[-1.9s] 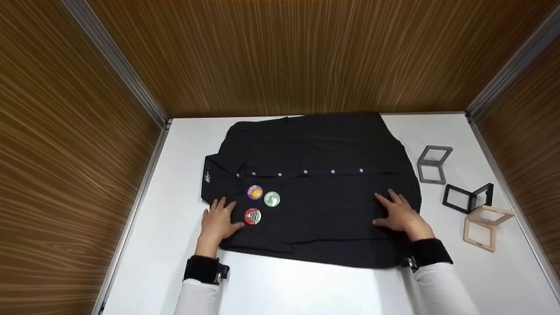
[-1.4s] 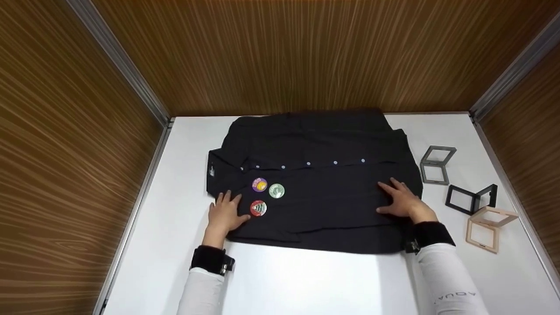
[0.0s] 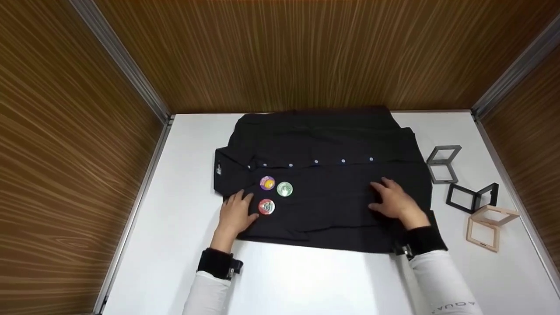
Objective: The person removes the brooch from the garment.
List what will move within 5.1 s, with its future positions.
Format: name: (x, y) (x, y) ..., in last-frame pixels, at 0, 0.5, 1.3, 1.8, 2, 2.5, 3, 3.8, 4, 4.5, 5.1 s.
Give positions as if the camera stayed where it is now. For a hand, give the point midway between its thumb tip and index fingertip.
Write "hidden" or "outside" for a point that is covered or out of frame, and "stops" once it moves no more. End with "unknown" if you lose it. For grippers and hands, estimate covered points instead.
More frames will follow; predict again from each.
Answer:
left hand: (260, 202) (272, 202) (275, 205) (272, 198) (270, 195) (268, 196) (266, 194) (262, 198) (262, 200) stops
right hand: (374, 193) (325, 206) (312, 209) (312, 210) (311, 209) (301, 205) (297, 205) (274, 202) (272, 200) (270, 196) (268, 198)

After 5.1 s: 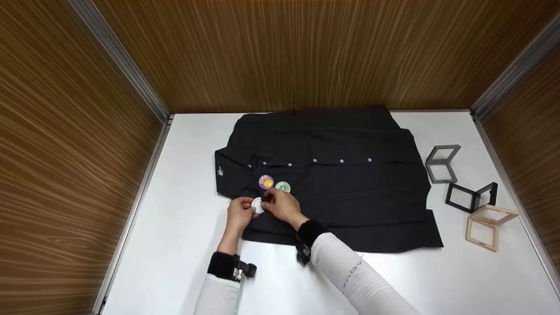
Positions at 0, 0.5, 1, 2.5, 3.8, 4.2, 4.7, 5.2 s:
round red brooch: (257, 206) (258, 206) (258, 206) (259, 206) (254, 214) (244, 214) (244, 214) (249, 211)
left hand: (260, 203) (259, 204) (260, 204) (260, 202) (254, 209) (244, 211) (244, 210) (251, 206)
right hand: (268, 198) (269, 198) (269, 198) (270, 199) (271, 205) (272, 206) (272, 207) (277, 208)

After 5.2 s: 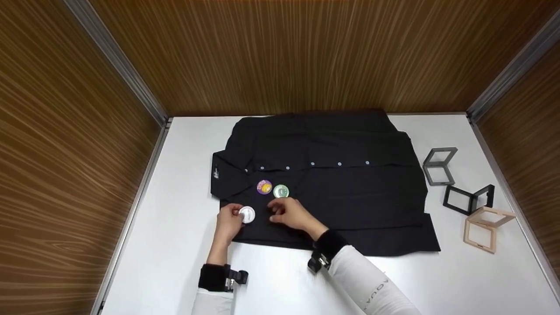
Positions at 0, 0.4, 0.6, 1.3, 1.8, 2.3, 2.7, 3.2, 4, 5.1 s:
round red brooch: (247, 214) (260, 205) (265, 204) (276, 200) (279, 201) (279, 202) (280, 202) (281, 203) (282, 203) (288, 202)
left hand: (249, 209) (260, 200) (266, 199) (276, 195) (278, 195) (278, 197) (279, 197) (280, 198) (282, 200) (289, 202)
right hand: (275, 211) (284, 202) (288, 198) (291, 197) (290, 197) (289, 197) (289, 198) (290, 199) (293, 198) (300, 197)

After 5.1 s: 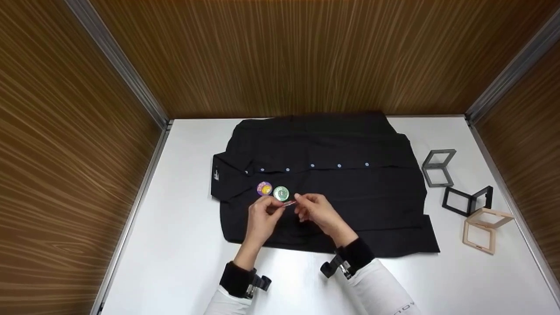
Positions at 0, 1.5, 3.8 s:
round red brooch: (288, 203) (315, 206) hidden
left hand: (288, 204) (286, 202) (252, 210)
right hand: (300, 198) (324, 203) unknown

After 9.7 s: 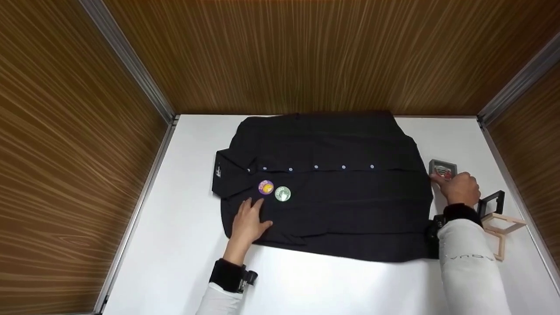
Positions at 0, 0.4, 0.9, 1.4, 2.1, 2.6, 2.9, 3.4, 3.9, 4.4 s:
left hand: (272, 209) (272, 209) (275, 209) (295, 214) unknown
right hand: (449, 177) (456, 179) (444, 170) (446, 179) (445, 177) (446, 180) (443, 181) (440, 184) (450, 177) (449, 179)

